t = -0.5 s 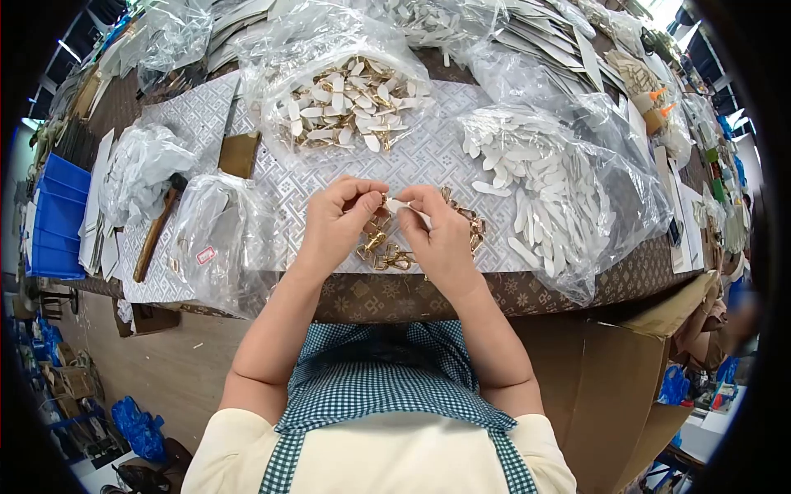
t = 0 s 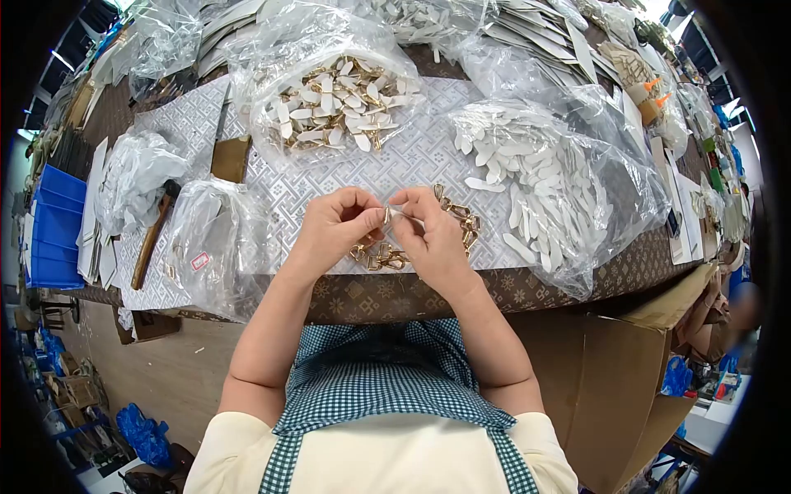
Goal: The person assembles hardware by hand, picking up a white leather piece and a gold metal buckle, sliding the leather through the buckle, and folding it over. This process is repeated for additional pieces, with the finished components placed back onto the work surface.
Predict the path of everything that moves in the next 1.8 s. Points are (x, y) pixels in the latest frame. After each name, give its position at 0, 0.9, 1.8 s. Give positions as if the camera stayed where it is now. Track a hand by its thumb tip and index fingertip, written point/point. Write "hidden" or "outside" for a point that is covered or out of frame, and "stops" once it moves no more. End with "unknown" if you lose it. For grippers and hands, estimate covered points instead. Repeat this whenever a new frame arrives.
white leather piece: (400, 215) (414, 226) hidden
gold metal buckle: (386, 216) (404, 223) hidden
left hand: (377, 212)/(378, 213) (385, 215)/(384, 221) (359, 232)/(349, 218)
right hand: (393, 222)/(395, 205) (402, 227)/(411, 215) (477, 185)/(484, 183)

